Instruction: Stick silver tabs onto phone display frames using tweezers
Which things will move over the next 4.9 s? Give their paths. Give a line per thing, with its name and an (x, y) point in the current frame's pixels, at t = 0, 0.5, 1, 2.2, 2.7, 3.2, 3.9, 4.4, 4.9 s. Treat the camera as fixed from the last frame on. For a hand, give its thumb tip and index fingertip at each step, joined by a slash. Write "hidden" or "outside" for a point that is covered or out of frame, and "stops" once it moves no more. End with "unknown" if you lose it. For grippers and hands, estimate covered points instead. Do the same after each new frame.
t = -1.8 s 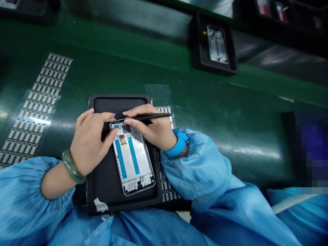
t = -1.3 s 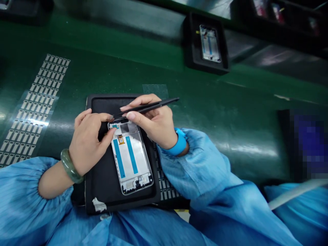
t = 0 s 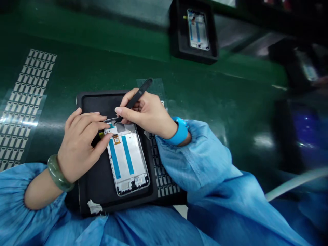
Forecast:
black tweezers: (134, 100) (135, 100) (135, 101) (140, 100) (135, 103) (137, 102) (134, 105) (134, 107) (131, 112)
left hand: (109, 134)/(108, 129) (109, 134)/(109, 129) (108, 135)/(111, 129) (110, 136)/(114, 124) stops
right hand: (114, 112)/(122, 107) (113, 112)/(121, 107) (113, 112)/(121, 108) (115, 111)/(121, 106) (114, 111)/(119, 108) (115, 111)/(120, 108) (116, 112)/(119, 110) (117, 112)/(117, 112) (116, 115)/(114, 116)

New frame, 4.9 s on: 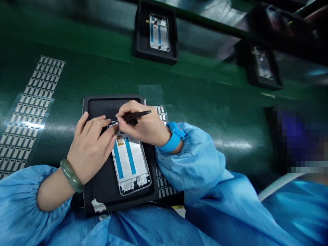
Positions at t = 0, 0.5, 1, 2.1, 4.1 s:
black tweezers: (134, 115) (140, 109) (138, 110) (129, 111) (102, 1)
black tray with phone display frame: (157, 33) (157, 33) (157, 33) (157, 33) (133, 6)
left hand: (113, 137)/(116, 127) (116, 140)/(117, 128) (116, 141)/(117, 128) (117, 140)/(115, 128) (54, 127)/(27, 102)
right hand: (120, 118)/(118, 118) (120, 115)/(124, 113) (119, 115)/(123, 113) (115, 115)/(115, 114) (105, 27)/(112, 21)

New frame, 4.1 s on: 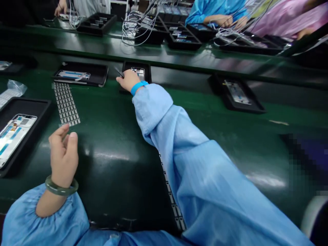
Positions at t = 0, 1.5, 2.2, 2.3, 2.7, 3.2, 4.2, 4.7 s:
black tweezers: (119, 72) (131, 124) (202, 122) (195, 124) (173, 124) (171, 123) (159, 123) (144, 134)
black tray with phone display frame: (137, 74) (126, 154) (126, 153) (126, 153) (126, 153) (126, 153) (129, 171) (131, 177)
small silver tab: hidden hidden (155, 131) (155, 131) (155, 131) (154, 131) (137, 128) (125, 139)
right hand: (120, 83)/(124, 80) (129, 125)/(126, 122) (196, 114)/(183, 124) (184, 119)/(181, 123) (161, 121)/(165, 125) (159, 121)/(162, 123) (149, 122)/(152, 120) (130, 134)/(138, 134)

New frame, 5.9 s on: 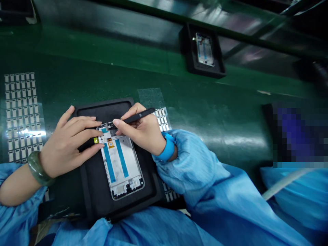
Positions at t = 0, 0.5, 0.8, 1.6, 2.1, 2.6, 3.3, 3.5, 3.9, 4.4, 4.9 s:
black tweezers: (133, 118) (133, 118) (133, 118) (130, 103) (129, 106) (129, 107) (127, 112) (126, 118) (131, 111) (128, 110) (122, 110)
left hand: (99, 143)/(101, 135) (99, 144)/(102, 135) (99, 143)/(106, 134) (106, 146)/(108, 132) (106, 146)/(109, 132) (106, 147)/(108, 132) (108, 146)/(108, 130) stops
right hand: (112, 124)/(123, 120) (111, 124)/(123, 120) (111, 124)/(123, 121) (110, 114)/(118, 103) (109, 119)/(115, 112) (109, 119)/(116, 114) (109, 119)/(113, 116) (109, 123)/(112, 119) (109, 118)/(115, 113) (111, 119)/(113, 117) (110, 118)/(110, 116)

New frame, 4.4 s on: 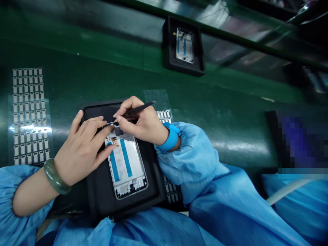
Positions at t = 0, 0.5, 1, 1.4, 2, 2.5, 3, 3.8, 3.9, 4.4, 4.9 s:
black tweezers: (135, 111) (128, 110) (134, 113) (133, 116) (124, 109) (129, 110) (131, 106) (144, 40) (146, 28) (139, 100) (126, 224)
black tray with phone display frame: (184, 47) (184, 47) (184, 47) (184, 47) (184, 47) (184, 47) (184, 47) (163, 29) (162, 28) (157, 43) (123, 167)
left hand: (111, 145)/(112, 127) (112, 144)/(112, 127) (114, 148)/(114, 127) (115, 149)/(113, 127) (114, 148)/(113, 127) (114, 148)/(113, 127) (114, 147)/(114, 130) (44, 104)/(39, 88) (56, 108)/(52, 95) (71, 112)/(70, 104) (82, 118)/(81, 106)
right hand: (117, 119)/(119, 116) (116, 117)/(116, 116) (116, 119)/(121, 115) (116, 121)/(117, 120) (112, 116)/(112, 114) (116, 115)/(117, 115) (119, 109)/(119, 110) (144, 34)/(146, 43) (144, 39)/(148, 41) (152, 68)/(152, 61) (126, 217)/(122, 201)

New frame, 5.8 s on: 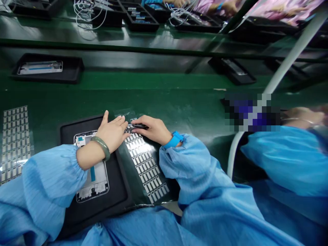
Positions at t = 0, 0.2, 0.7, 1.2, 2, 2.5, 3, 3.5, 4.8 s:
black tweezers: (138, 126) (140, 126) (148, 122) (148, 123) (152, 121) (150, 123) (150, 125) (147, 128) (155, 119)
clear sheet of silver tabs: (144, 163) (143, 162) (141, 162) (144, 163) (145, 159) (141, 159) (142, 162) (143, 163) (146, 151)
left hand: (130, 132)/(130, 124) (131, 130)/(132, 130) (133, 130)/(130, 129) (129, 131)/(129, 127) (126, 129)/(125, 126) (122, 124)/(120, 135) (127, 128)/(123, 137) (130, 132)/(127, 135) (121, 117)/(120, 102)
right hand: (133, 130)/(131, 123) (133, 128)/(133, 127) (133, 125)/(134, 129) (133, 126)/(134, 129) (135, 125)/(137, 128) (135, 128)/(135, 130) (135, 131)/(135, 132) (134, 135)/(132, 134) (142, 127)/(141, 115)

